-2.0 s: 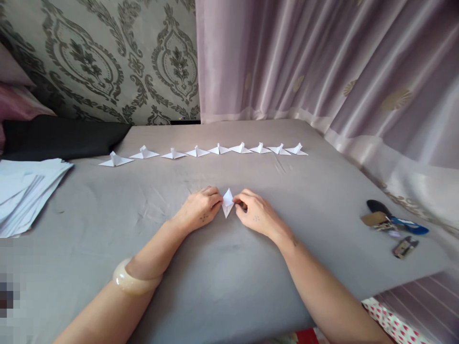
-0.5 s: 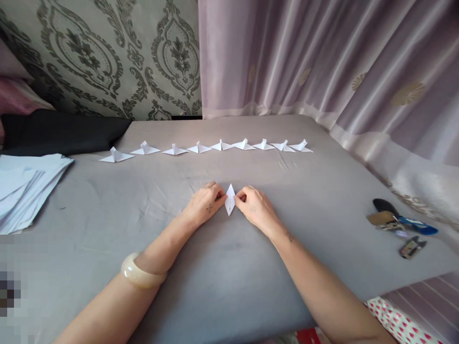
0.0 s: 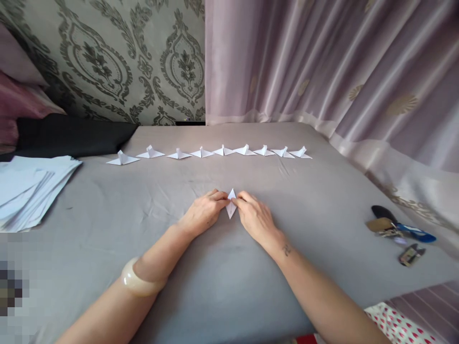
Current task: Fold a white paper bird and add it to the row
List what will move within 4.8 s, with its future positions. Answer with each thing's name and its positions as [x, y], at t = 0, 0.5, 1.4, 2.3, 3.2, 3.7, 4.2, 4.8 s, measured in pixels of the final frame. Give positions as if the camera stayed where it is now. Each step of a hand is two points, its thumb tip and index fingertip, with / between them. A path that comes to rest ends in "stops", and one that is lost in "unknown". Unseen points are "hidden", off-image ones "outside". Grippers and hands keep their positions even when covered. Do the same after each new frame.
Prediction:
white folded paper bird: [232, 204] [231, 203] [232, 203] [237, 190] [235, 198] [235, 194] [237, 195] [243, 197]
left hand: [220, 203]/[231, 205] [218, 204]/[233, 205] [228, 199]/[228, 199] [238, 196]/[228, 180] [234, 191]/[235, 193] [233, 190]/[235, 192] [227, 186]/[241, 192] [239, 204]/[242, 193]
right hand: [240, 205]/[230, 204] [244, 209]/[230, 202] [238, 200]/[238, 202] [240, 196]/[240, 195] [248, 190]/[241, 188] [244, 195]/[241, 194] [245, 194]/[243, 194] [248, 194]/[244, 195]

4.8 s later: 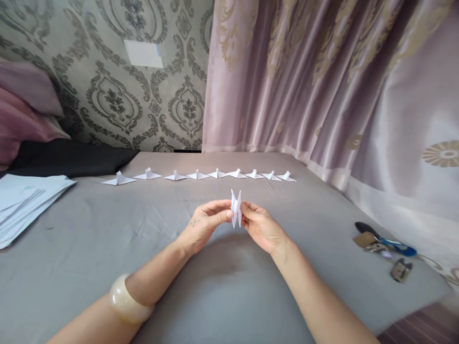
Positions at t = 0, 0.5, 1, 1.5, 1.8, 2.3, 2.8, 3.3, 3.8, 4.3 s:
white folded paper bird: [236, 208] [231, 208] [233, 212] [233, 207] [235, 210] [237, 204] [237, 211] [238, 215] [239, 219] [231, 205]
left hand: [233, 213]/[236, 205] [232, 207]/[233, 207] [235, 211]/[233, 214] [234, 211]/[229, 213] [234, 215]/[234, 213] [236, 210]/[234, 204] [236, 212]/[234, 212] [238, 213]/[235, 217] [241, 220]/[241, 223] [235, 209]/[235, 208]
right hand: [241, 204]/[237, 208] [237, 206]/[236, 208] [237, 210]/[236, 213] [232, 213]/[232, 211] [237, 211]/[234, 209] [238, 207]/[236, 206] [239, 207]/[237, 210] [239, 209]/[240, 217] [239, 210]/[240, 216] [238, 210]/[238, 212]

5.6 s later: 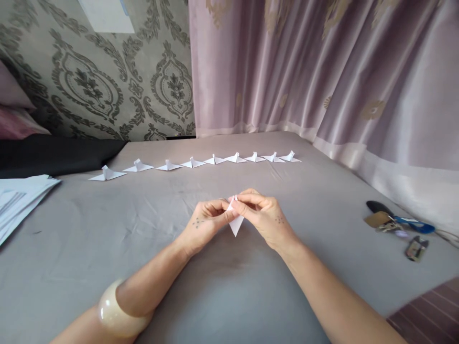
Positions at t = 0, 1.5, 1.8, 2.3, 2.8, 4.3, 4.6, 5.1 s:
white folded paper bird: [235, 215] [231, 203] [228, 205] [225, 208] stops
left hand: [242, 210]/[240, 219] [231, 201]/[232, 205] [229, 201]/[226, 210] [217, 208]/[224, 208] [215, 218]/[225, 211] [220, 206]/[217, 214] [220, 206]/[217, 214] [219, 206]/[219, 207]
right hand: [233, 203]/[230, 206] [235, 195]/[237, 201] [231, 202]/[235, 199] [234, 217]/[225, 206] [233, 216]/[225, 211] [230, 207]/[231, 215] stops

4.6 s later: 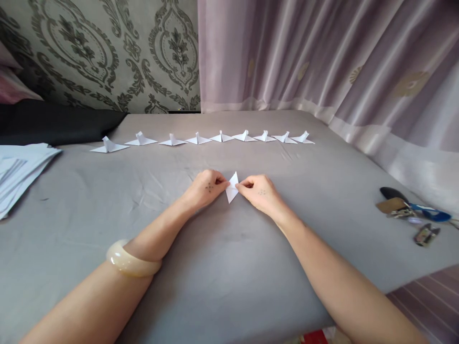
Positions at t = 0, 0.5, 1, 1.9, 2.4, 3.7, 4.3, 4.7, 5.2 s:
white folded paper bird: [232, 187] [233, 188] [235, 185] [234, 186] [242, 175] [235, 190] [235, 191] [236, 190] [235, 184]
left hand: [228, 183]/[225, 191] [227, 183]/[226, 185] [226, 196]/[228, 200] [228, 193]/[231, 190] [242, 176]/[238, 179] [219, 196]/[229, 188] [223, 193]/[229, 191] [230, 192]/[228, 193] [229, 189]/[229, 193]
right hand: [239, 186]/[239, 192] [238, 186]/[241, 190] [251, 196]/[236, 193] [246, 194]/[232, 187] [244, 178]/[240, 178] [248, 193]/[238, 189] [245, 193]/[237, 190] [247, 200]/[239, 191] [243, 191]/[237, 191]

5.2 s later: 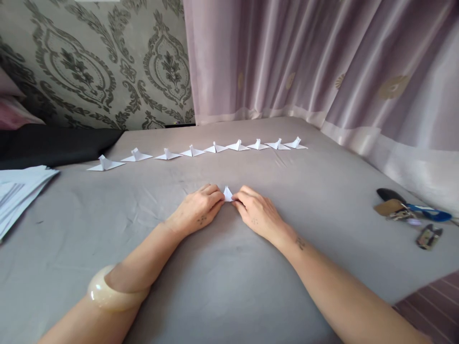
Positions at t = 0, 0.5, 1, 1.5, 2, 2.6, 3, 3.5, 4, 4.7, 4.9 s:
white folded paper bird: [228, 195] [228, 196] [228, 195] [228, 195] [229, 195] [228, 195] [229, 195] [228, 206] [230, 203] stops
right hand: [236, 202]/[231, 202] [237, 201]/[235, 206] [237, 197]/[235, 203] [237, 197]/[235, 203] [237, 198]/[231, 199] [249, 203]/[235, 205] [248, 200]/[233, 195] [245, 208]/[229, 213] [244, 204]/[234, 199] [235, 199]/[233, 202] [236, 198]/[233, 203]

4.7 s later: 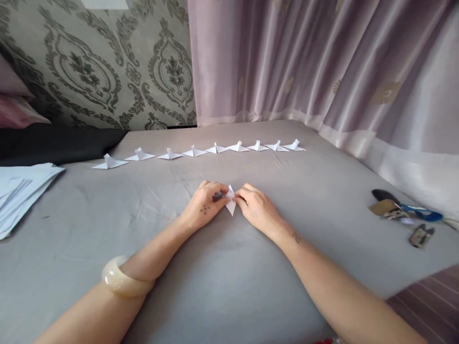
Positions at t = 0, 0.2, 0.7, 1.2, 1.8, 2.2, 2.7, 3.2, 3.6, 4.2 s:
left hand: [228, 198]/[229, 195] [229, 198]/[229, 200] [236, 195]/[232, 179] [236, 191]/[237, 189] [236, 191]/[236, 187] [235, 193]/[236, 189] [234, 200]/[238, 193] [235, 201]/[240, 196] [237, 200]/[239, 195] [238, 198]/[240, 194]
right hand: [236, 197]/[234, 201] [236, 197]/[233, 201] [242, 192]/[239, 197] [240, 191]/[238, 194] [242, 191]/[233, 190] [239, 192]/[236, 195] [240, 185]/[239, 199] [239, 191]/[237, 199] [240, 193]/[242, 199] [240, 194]/[245, 200]

